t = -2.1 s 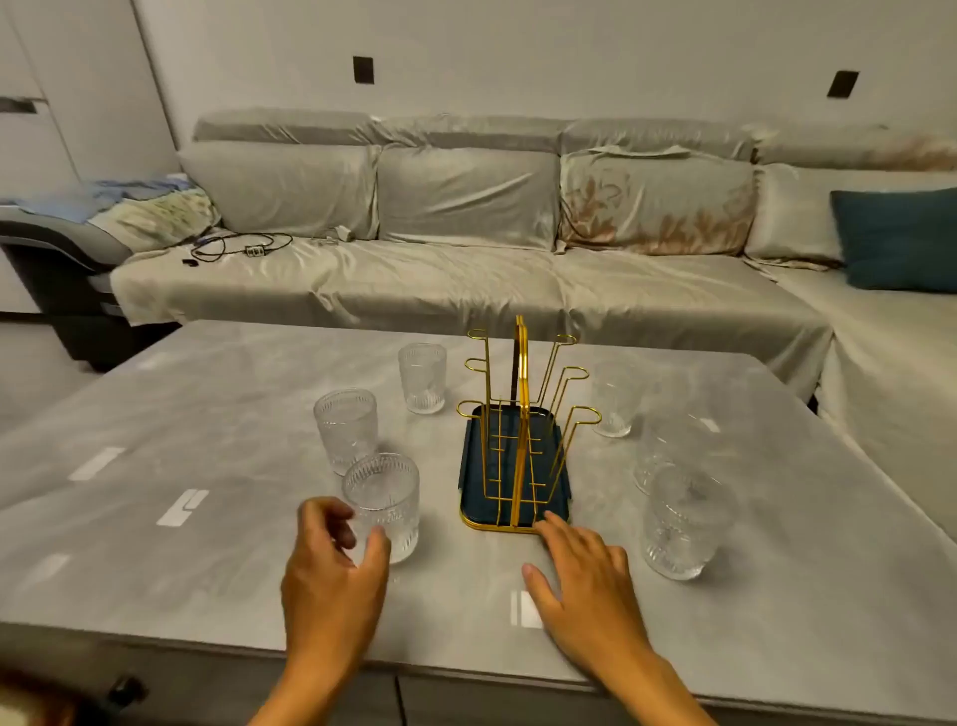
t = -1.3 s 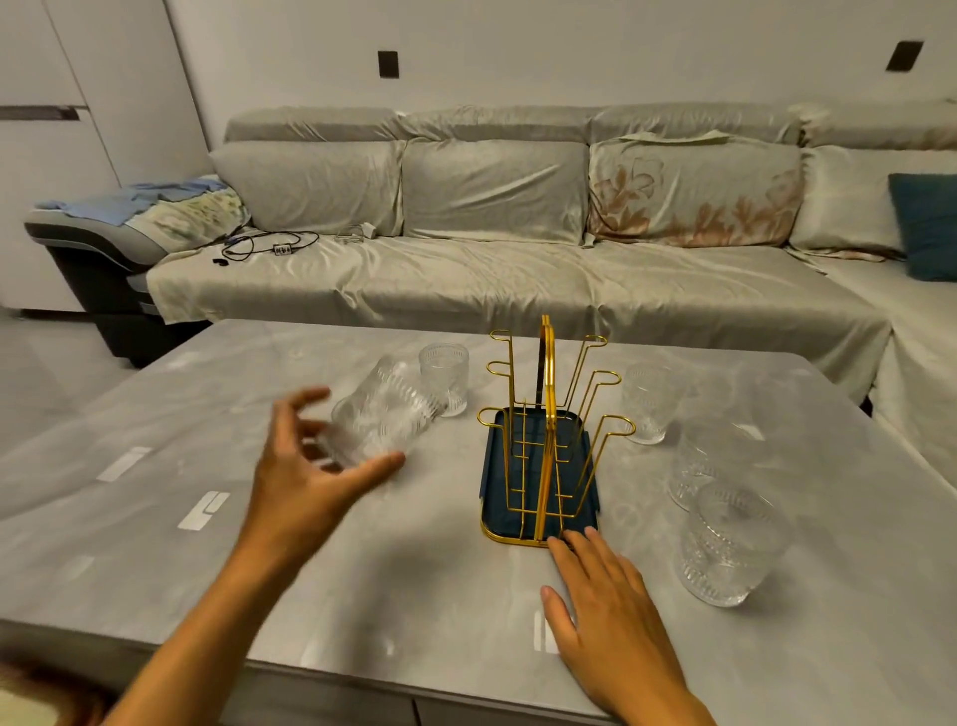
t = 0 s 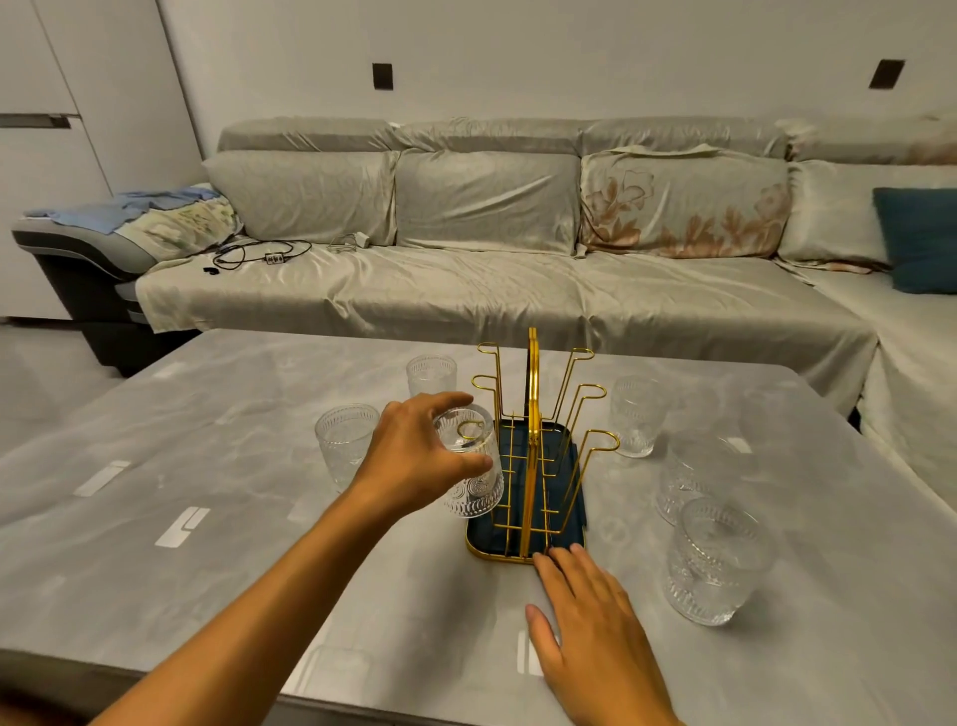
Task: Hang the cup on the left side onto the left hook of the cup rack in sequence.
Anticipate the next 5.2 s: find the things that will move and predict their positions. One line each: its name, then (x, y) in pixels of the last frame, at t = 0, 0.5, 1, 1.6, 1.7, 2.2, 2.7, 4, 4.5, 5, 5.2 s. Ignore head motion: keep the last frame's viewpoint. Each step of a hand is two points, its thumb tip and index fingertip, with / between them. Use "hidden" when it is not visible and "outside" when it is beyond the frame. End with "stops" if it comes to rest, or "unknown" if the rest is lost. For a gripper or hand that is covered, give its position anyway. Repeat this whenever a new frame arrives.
clear ribbed glass cup: (347, 443) (347, 443) (351, 446) (357, 319) (391, 302) (467, 342) (474, 382) (479, 396) stops
clear ribbed glass cup: (432, 380) (432, 380) (432, 380) (432, 380) (432, 380) (432, 380) (432, 380) (432, 380) (429, 380) (373, 323) (398, 286)
left hand: (493, 455)/(466, 389) (366, 434)/(339, 404) (387, 484)/(346, 454) (347, 324)/(331, 282) (387, 304)/(368, 258) (477, 341)/(468, 292) (489, 383)/(479, 342) (438, 415)/(410, 391) (452, 409)/(421, 393) (392, 308)/(354, 282) (423, 267)/(386, 237)
right hand: (528, 597)/(536, 536) (529, 595)/(536, 535) (523, 593)/(531, 535) (522, 591)/(529, 533) (521, 592)/(529, 534) (520, 594)/(528, 536) (519, 597)/(528, 536) (528, 572)/(538, 600) (526, 562)/(539, 585) stops

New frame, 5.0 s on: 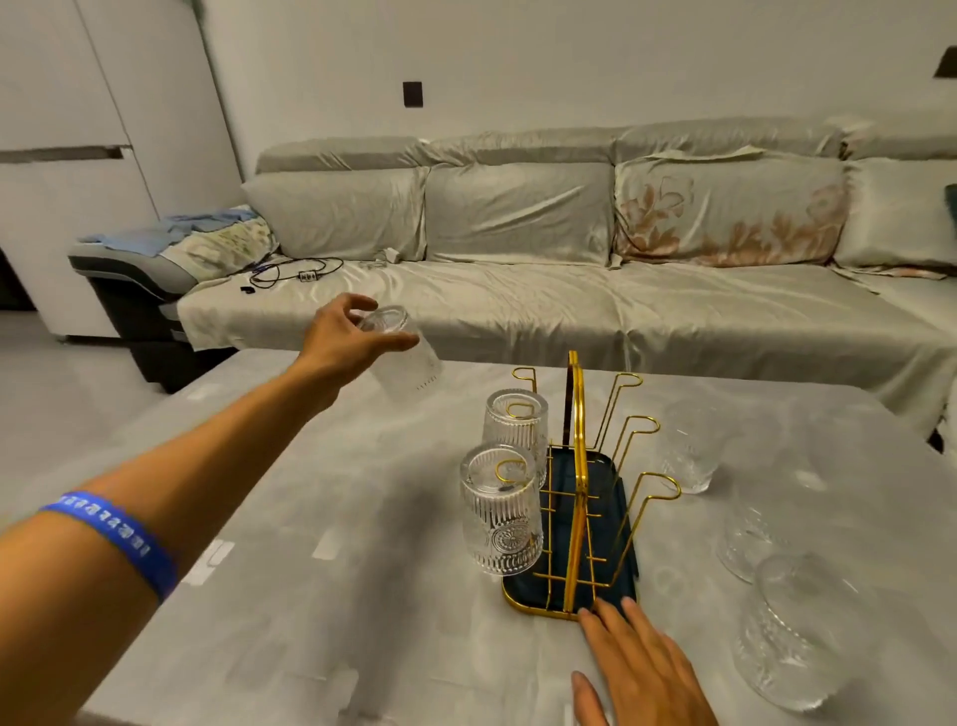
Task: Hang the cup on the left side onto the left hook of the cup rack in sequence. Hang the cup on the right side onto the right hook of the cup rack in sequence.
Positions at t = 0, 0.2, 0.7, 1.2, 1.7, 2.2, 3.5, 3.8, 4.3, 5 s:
clear ribbed glass cup: (401, 352) (429, 312) (519, 342) (528, 377) (529, 384) (517, 385) stops
clear ribbed glass cup: (801, 632) (801, 632) (801, 632) (801, 632) (801, 632) (801, 632) (799, 596) (773, 431) (659, 498) (658, 527)
left hand: (422, 334)/(382, 306) (455, 290)/(415, 259) (539, 332)/(504, 295) (549, 386)/(524, 349) (553, 385)/(520, 348) (547, 429)/(527, 377) (504, 612)/(474, 544) (508, 623)/(476, 547) stops
right hand: (576, 629)/(583, 650) (576, 629)/(583, 651) (580, 621)/(584, 650) (580, 621)/(585, 649) (580, 619)/(583, 653) (580, 631)/(583, 662) (761, 656)/(824, 571) (786, 429)/(833, 369) (628, 472)/(658, 418) (757, 502)/(807, 469)

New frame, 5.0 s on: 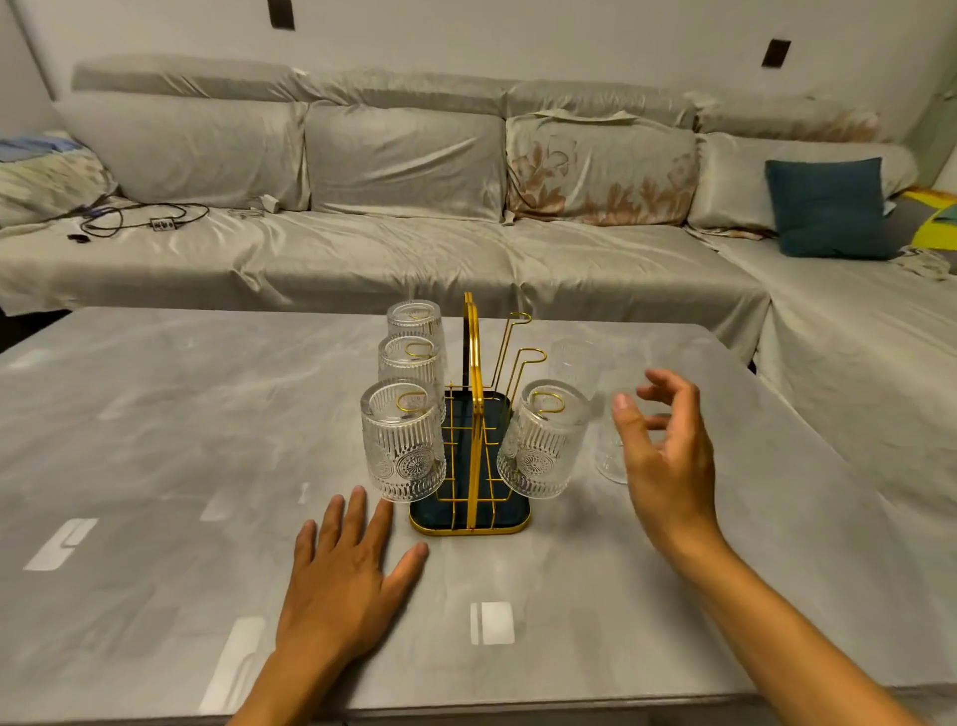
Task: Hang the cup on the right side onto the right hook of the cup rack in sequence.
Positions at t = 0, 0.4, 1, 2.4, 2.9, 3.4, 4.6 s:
clear ribbed glass cup: (622, 440) (634, 435) (592, 270) (528, 381) stops
clear ribbed glass cup: (568, 374) (568, 374) (568, 374) hidden (590, 379) (602, 330) (521, 340)
right hand: (621, 406)/(658, 377) (598, 460)/(641, 422) (572, 256)/(605, 214) (503, 366)/(527, 336) (561, 391)/(592, 366) (587, 321)/(613, 320) (499, 336)/(518, 303)

